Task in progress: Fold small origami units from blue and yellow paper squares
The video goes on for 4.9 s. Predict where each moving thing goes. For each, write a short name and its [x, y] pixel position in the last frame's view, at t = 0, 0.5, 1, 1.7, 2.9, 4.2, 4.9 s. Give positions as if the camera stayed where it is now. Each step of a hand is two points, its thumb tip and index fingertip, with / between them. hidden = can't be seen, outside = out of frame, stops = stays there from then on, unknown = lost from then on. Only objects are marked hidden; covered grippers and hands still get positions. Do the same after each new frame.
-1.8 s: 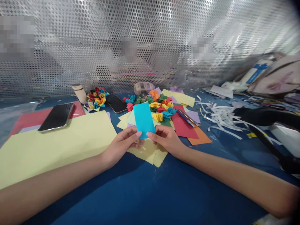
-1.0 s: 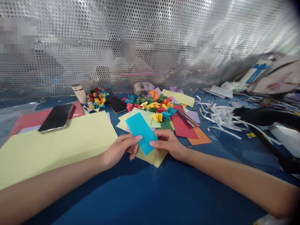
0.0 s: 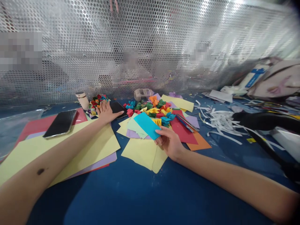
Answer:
smaller dark smartphone: [117, 108] [117, 108] [117, 108] [117, 108] [116, 112] [116, 110] [114, 114]
left hand: [124, 111]/[109, 101] [124, 112]/[109, 101] [121, 114]/[109, 102] [120, 114]/[110, 103] [111, 106]/[110, 100] [124, 117]/[118, 105] [120, 117]/[113, 105]

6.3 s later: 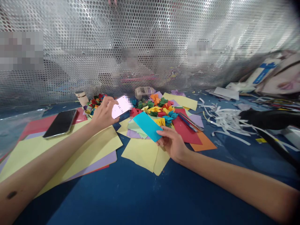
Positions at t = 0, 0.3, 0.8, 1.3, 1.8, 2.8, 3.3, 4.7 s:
blue origami paper: [149, 127] [148, 127] [147, 121] [140, 140] [139, 145] [143, 139] [146, 140] [140, 137]
smaller dark smartphone: [118, 108] [112, 111] [109, 113] stops
left hand: [118, 116]/[117, 104] [117, 114]/[111, 99] [137, 124]/[135, 121] [139, 138]/[133, 144] [139, 135]/[129, 146] [139, 141]/[137, 146] [142, 148]/[135, 155] [140, 142]/[133, 149]
right hand: [156, 131]/[164, 135] [156, 131]/[163, 136] [153, 129]/[160, 137] [153, 147]/[144, 130] [145, 150]/[141, 148] [144, 142]/[152, 144] [148, 135]/[154, 130] [147, 136]/[145, 128]

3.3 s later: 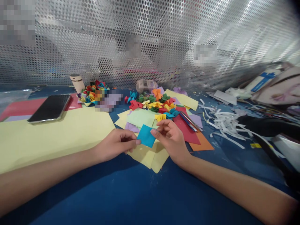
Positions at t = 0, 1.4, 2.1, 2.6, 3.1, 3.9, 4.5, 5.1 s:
blue origami paper: [147, 136] [142, 132] [141, 133] [144, 130] [143, 124] [134, 124] [136, 127] [141, 129]
left hand: [143, 144]/[134, 150] [142, 137]/[133, 144] [143, 147]/[133, 148] [134, 133]/[129, 132] [134, 122]/[126, 124] [136, 125]/[132, 118] [138, 135]/[136, 126] [140, 133]/[136, 123]
right hand: [150, 130]/[157, 125] [149, 132]/[147, 123] [150, 128]/[148, 119] [148, 133]/[150, 124] [152, 127]/[157, 126] [146, 140]/[143, 137] [145, 142]/[143, 136] [143, 142]/[152, 117]

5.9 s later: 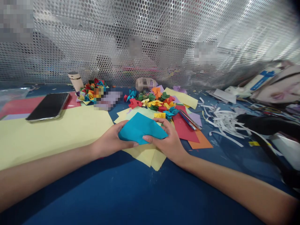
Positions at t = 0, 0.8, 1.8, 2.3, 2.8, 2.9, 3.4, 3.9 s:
blue origami paper: [142, 129] [140, 133] [144, 123] [136, 126] [141, 124] [142, 126] [145, 123] [144, 122]
left hand: [140, 143]/[137, 124] [142, 144]/[137, 131] [141, 135]/[142, 134] [131, 126]/[129, 125] [136, 125]/[131, 125] [137, 127]/[130, 126] [138, 130]/[136, 125] [137, 133]/[138, 124]
right hand: [143, 137]/[151, 122] [142, 144]/[145, 125] [145, 137]/[143, 127] [149, 140]/[142, 124] [150, 141]/[144, 131] [153, 141]/[146, 135] [153, 138]/[147, 133] [147, 143]/[147, 136]

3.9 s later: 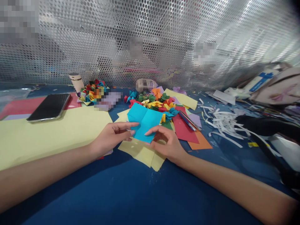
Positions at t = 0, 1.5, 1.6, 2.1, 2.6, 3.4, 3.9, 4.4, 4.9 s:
blue origami paper: [144, 122] [144, 120] [144, 119] [145, 120] [143, 121] [152, 119] [145, 144] [144, 153] [143, 152]
left hand: [137, 133]/[138, 124] [138, 140]/[142, 129] [138, 139]/[142, 128] [138, 141]/[142, 129] [139, 139]/[141, 130] [137, 140]/[142, 129] [129, 146]/[137, 138] [133, 194]/[142, 173] [129, 201]/[142, 175]
right hand: [147, 143]/[147, 137] [142, 136]/[148, 130] [142, 135]/[149, 128] [142, 132]/[152, 128] [142, 135]/[151, 128] [172, 139]/[168, 110] [159, 156]/[154, 156] [160, 162]/[155, 167] [152, 166]/[152, 163]

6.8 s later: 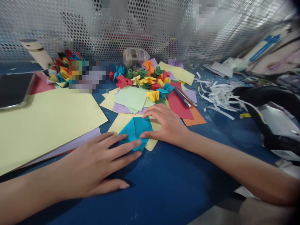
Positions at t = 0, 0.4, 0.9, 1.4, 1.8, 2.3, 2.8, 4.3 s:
left hand: [127, 183]/[142, 156] [126, 184]/[142, 156] [124, 178]/[134, 151] [123, 169]/[125, 145] [123, 171]/[136, 150] [121, 173]/[135, 154] [123, 175]/[139, 150] [125, 177]/[143, 151]
right hand: [139, 139]/[143, 118] [151, 118]/[143, 113] [158, 122]/[144, 122] [150, 141]/[146, 142] [150, 155]/[147, 147] [144, 145]/[144, 141] [138, 141]/[142, 135] [138, 136]/[152, 127]

